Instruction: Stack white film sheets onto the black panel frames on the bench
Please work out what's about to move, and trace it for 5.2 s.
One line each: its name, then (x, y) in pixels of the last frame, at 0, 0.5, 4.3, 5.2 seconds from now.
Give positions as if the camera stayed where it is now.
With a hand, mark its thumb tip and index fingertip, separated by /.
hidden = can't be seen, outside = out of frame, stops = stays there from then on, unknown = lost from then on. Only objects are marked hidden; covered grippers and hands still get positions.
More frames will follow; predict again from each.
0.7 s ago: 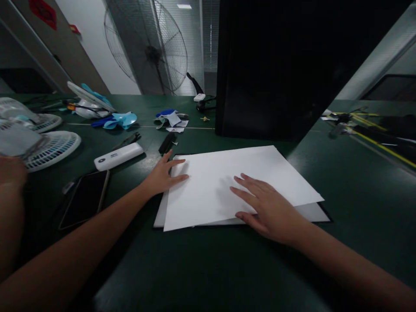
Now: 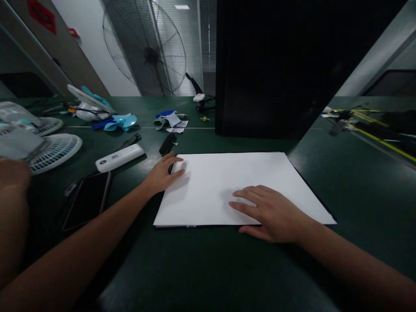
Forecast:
black panel frame: (239, 187) hidden hidden (263, 235)
opaque white sheet: (239, 186) (236, 185) hidden outside
left hand: (185, 170)/(182, 160) (185, 170)/(184, 158) (183, 170)/(184, 164) (178, 159)/(184, 160)
right hand: (243, 228)/(230, 204) (247, 229)/(233, 225) unknown

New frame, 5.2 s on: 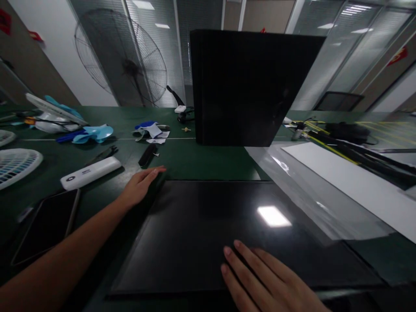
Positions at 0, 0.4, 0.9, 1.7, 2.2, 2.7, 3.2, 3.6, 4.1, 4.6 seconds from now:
black panel frame: (237, 232) (216, 211) (210, 203) stops
opaque white sheet: (354, 182) (354, 182) (354, 182) (354, 182) (354, 182) (353, 183) (317, 169) (230, 197) (211, 201) (211, 201)
translucent film sheet: (312, 195) (312, 195) (313, 189) (235, 200) (204, 205) (208, 203) (208, 203) (208, 203) hidden hidden
translucent film sheet: hidden hidden hidden hidden hidden hidden hidden (332, 180) (332, 180) (347, 189)
left hand: (159, 170)/(166, 171) (172, 191)/(175, 174) (165, 184)/(164, 169) (156, 175)/(159, 166) (166, 190)/(168, 177) (163, 189)/(166, 172) (165, 192)/(167, 175) (163, 189)/(170, 173) (167, 192)/(167, 178) (168, 188)/(168, 175)
right hand: (229, 291)/(218, 268) (258, 180)/(261, 170) (293, 184)/(292, 178) (242, 231)/(226, 221) (239, 205)/(226, 197) (313, 172)/(324, 171) (303, 165)/(304, 168) (221, 238)/(214, 228) (275, 167)/(276, 161) (301, 171)/(311, 169)

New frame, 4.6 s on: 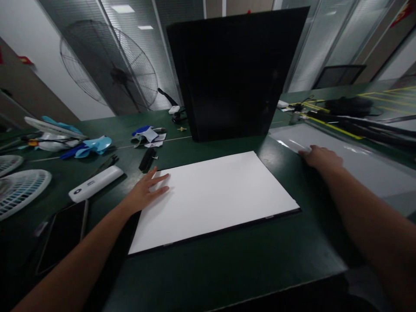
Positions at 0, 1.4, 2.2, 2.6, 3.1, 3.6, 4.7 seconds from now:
translucent film sheet: (348, 165) (206, 194) (216, 195) (216, 195) hidden hidden hidden
translucent film sheet: hidden (292, 152) hidden hidden (240, 184) (203, 202) (187, 195)
left hand: (168, 189)/(167, 176) (162, 186)/(158, 171) (160, 185)/(161, 173) (159, 184)/(162, 173) (151, 180)/(157, 168) (163, 188)/(160, 171) (161, 185)/(162, 175)
right hand: (300, 154)/(310, 150) (226, 225)/(211, 200) unknown

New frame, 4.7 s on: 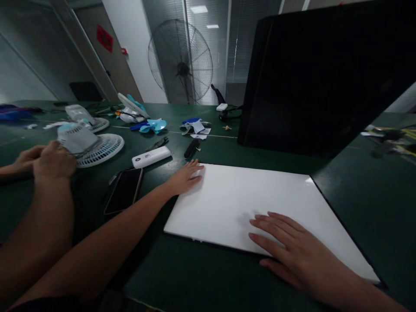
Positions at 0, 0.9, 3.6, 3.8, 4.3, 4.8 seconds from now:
black panel frame: (257, 211) (270, 204) hidden outside outside (379, 257)
opaque white sheet: (257, 208) (269, 199) hidden outside outside outside
translucent film sheet: (257, 208) (273, 200) hidden outside outside outside
right hand: (266, 257)/(250, 238) (325, 268)/(296, 250) unknown

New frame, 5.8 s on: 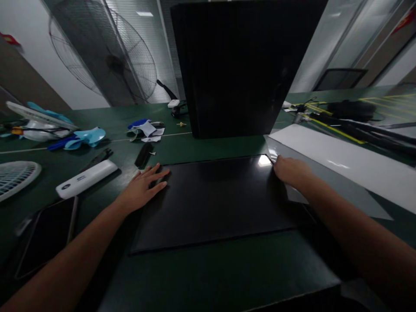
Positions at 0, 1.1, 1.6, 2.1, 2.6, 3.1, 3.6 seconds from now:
translucent film sheet: hidden (225, 187) (223, 185) (219, 199) (210, 191) stops
translucent film sheet: (348, 160) (348, 160) (348, 160) (348, 160) (348, 160) (354, 164) (327, 184)
left hand: (166, 183)/(167, 172) (154, 172)/(153, 160) (162, 187)/(165, 195) (166, 188)/(170, 179) (165, 185)/(166, 176) (156, 176)/(152, 174) (152, 176)/(152, 172)

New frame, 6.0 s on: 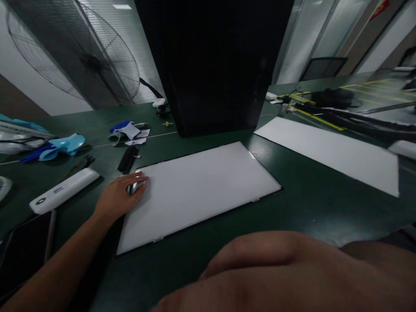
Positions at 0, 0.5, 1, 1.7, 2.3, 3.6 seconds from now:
opaque white sheet: (332, 151) (332, 151) (332, 151) (332, 151) (332, 151) (246, 147)
translucent film sheet: hidden (337, 148) (283, 161) (215, 177) (192, 190) (191, 195)
right hand: outside (263, 137)/(262, 130) unknown

